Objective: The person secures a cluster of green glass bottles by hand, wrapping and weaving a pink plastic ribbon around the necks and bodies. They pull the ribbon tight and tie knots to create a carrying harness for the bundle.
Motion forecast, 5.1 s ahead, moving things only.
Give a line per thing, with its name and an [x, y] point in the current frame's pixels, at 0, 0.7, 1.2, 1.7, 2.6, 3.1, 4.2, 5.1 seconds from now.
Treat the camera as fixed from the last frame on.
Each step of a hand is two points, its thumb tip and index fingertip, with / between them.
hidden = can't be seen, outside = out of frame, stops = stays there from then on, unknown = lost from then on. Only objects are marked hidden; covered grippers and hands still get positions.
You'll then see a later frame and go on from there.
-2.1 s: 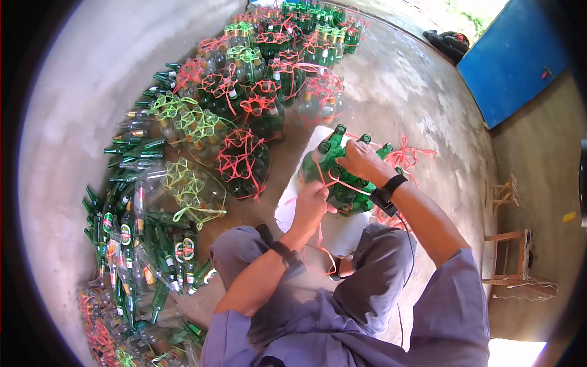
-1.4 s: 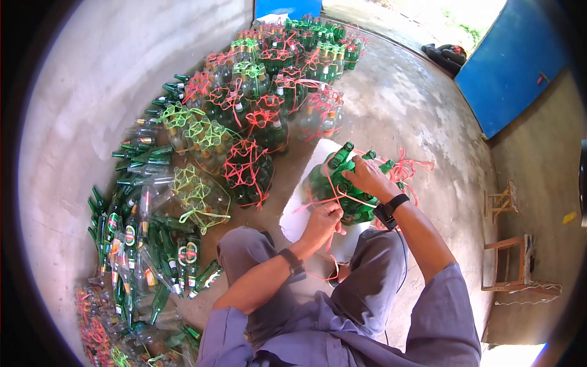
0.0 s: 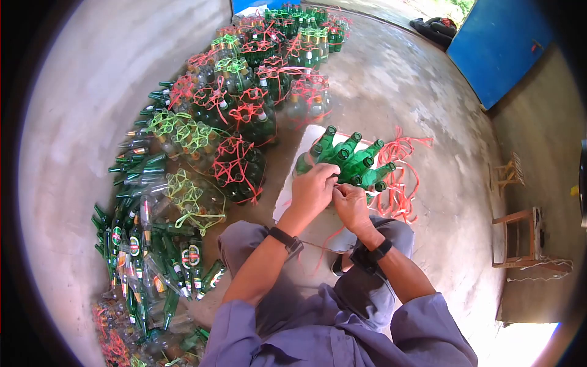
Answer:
bundle of green glass bottles: [345, 167] [342, 167] [343, 167] [345, 169] [353, 164] [355, 161] [346, 161] [346, 161]
pink plastic ribbon: [334, 185] [342, 178] [345, 183] [347, 186] [359, 194] [361, 193] [339, 169] [343, 175]
left hand: [334, 178]/[336, 169] [334, 179]/[335, 171] [332, 178]/[334, 172] [332, 178]/[336, 173] [365, 196]/[364, 190] [365, 196]/[361, 191] [325, 141]/[327, 141] [321, 140]/[330, 139]
right hand: [335, 189]/[333, 192] [363, 169]/[367, 176] [363, 194]/[364, 194] [356, 198]/[351, 203] [341, 214]/[340, 208] [345, 192]/[339, 191] [348, 188]/[339, 196] [353, 198]/[347, 207]

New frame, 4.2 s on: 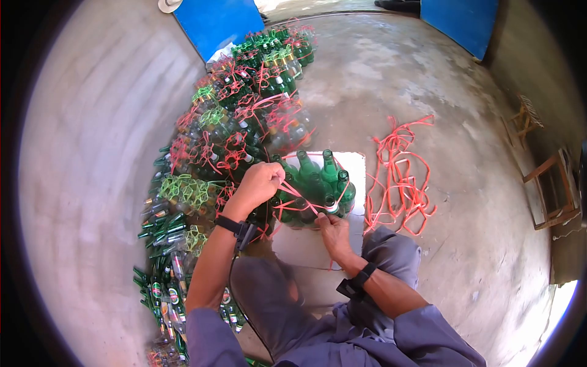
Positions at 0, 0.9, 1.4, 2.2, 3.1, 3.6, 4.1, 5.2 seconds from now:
bundle of green glass bottles: [312, 188] [312, 188] [316, 195] [317, 199] [319, 201] [313, 200] stops
pink plastic ribbon: [303, 199] [309, 203] [317, 212] [314, 216] [314, 213] [313, 214] [312, 213] [324, 205]
left hand: [278, 179]/[280, 178] [278, 177]/[288, 172] [313, 214]/[307, 203] [309, 218]/[303, 208] [304, 218]/[299, 205] [312, 250]/[313, 244] [321, 258]/[322, 254] [309, 215]/[307, 203]
right hand: [320, 214]/[316, 223] [325, 223]/[322, 234] [314, 242]/[320, 251] [312, 267]/[320, 273] [310, 271]/[316, 275] [309, 270]/[313, 271] [317, 219]/[316, 229] [341, 196]/[347, 202]

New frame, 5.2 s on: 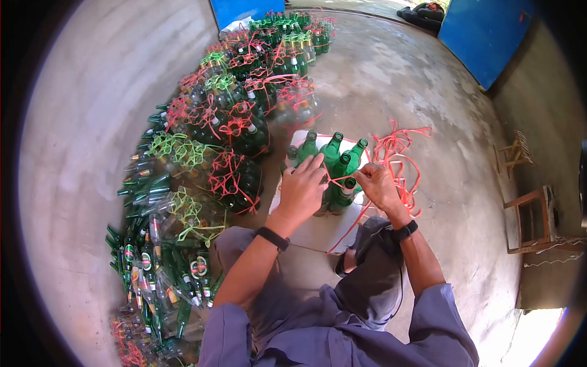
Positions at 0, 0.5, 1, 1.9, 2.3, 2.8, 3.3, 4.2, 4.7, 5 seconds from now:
pink plastic ribbon: [338, 180] [343, 184] [355, 183] [355, 179] [346, 178] [344, 183] [343, 174] [339, 174] [354, 176] [363, 181]
left hand: [323, 186]/[324, 173] [323, 187]/[324, 174] [350, 190]/[352, 172] [347, 187]/[354, 175] [338, 181]/[340, 171] [347, 178]/[338, 173] [327, 162]/[329, 159] [323, 145]/[330, 144] [344, 179]/[349, 158] [350, 191]/[351, 176]
right hand: [356, 174]/[359, 181] [363, 186]/[366, 191] [358, 184]/[357, 188] [352, 180]/[354, 187] [346, 188]/[344, 201] [333, 214]/[335, 229] [358, 195]/[354, 210] [352, 189]/[349, 200] [361, 197]/[359, 208] [371, 202]/[369, 216]

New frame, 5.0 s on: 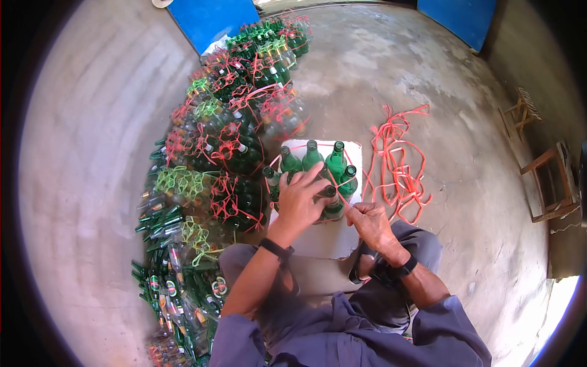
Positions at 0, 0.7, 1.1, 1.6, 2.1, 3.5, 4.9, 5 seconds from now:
pink plastic ribbon: [337, 190] [337, 190] [340, 192] [333, 194] [332, 190] [344, 170] [340, 170] [334, 170]
left hand: [329, 201]/[327, 186] [333, 199]/[327, 179] [341, 209]/[346, 198] [342, 228]/[347, 220] [333, 218]/[338, 206] [333, 194]/[332, 177] [328, 175]/[329, 172] [318, 173]/[317, 170]
right hand: [348, 210]/[350, 226] [352, 207]/[355, 225] [350, 211]/[354, 228] [345, 199]/[347, 209] [343, 190]/[342, 200] [355, 161]/[357, 160] [339, 163]/[344, 171] [340, 163]/[345, 170]

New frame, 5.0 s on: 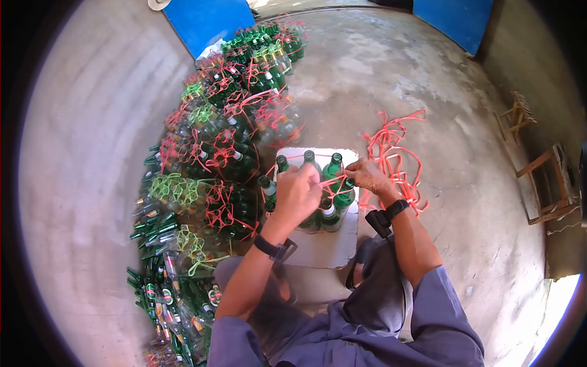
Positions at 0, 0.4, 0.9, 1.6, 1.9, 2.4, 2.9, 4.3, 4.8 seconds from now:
pink plastic ribbon: [332, 182] [325, 180] [332, 180] [337, 178] [324, 172] [351, 170] [357, 171] [352, 174] [346, 170]
left hand: [316, 185]/[315, 182] [302, 173]/[300, 172] [309, 178]/[314, 176] [337, 200]/[332, 178] [336, 200]/[334, 179] [338, 195]/[344, 173] [358, 188]/[350, 176] [356, 187]/[352, 176] [353, 190]/[349, 176]
right hand: [338, 174]/[342, 180] [340, 173]/[346, 183] [360, 151]/[367, 149] [340, 149]/[343, 141] [321, 163]/[316, 163] [375, 154]/[376, 150] [377, 153]/[376, 153] [357, 147]/[362, 155] [367, 134]/[367, 148]

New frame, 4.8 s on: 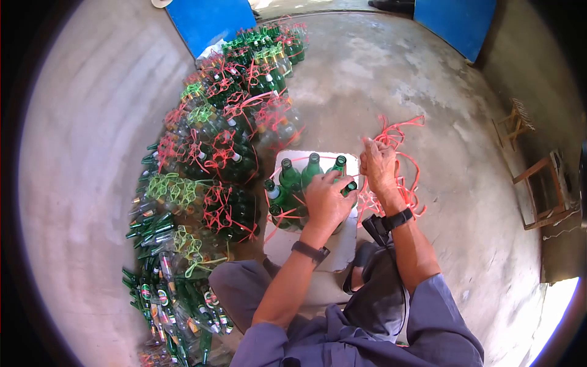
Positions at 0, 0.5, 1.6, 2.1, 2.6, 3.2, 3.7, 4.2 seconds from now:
bundle of green glass bottles: [310, 193] [310, 196] [312, 197] [312, 197] [310, 199] [297, 200] [297, 198] [297, 203]
pink plastic ribbon: [349, 174] [338, 178] [336, 180] [338, 183] [325, 199] [305, 212] [285, 216] [289, 224]
left hand: [354, 194]/[351, 181] [344, 189]/[339, 177] [329, 163]/[334, 162] [327, 178]/[329, 172] [302, 234]/[274, 218] [268, 193]/[263, 184] [281, 177]/[288, 168] [262, 197]/[265, 192]
right hand: [369, 140]/[370, 153] [344, 157]/[344, 171] [348, 175]/[341, 170] [344, 169]/[347, 178] [349, 168]/[350, 177] [319, 201]/[317, 219] [284, 233]/[283, 245] [295, 231]/[292, 245]

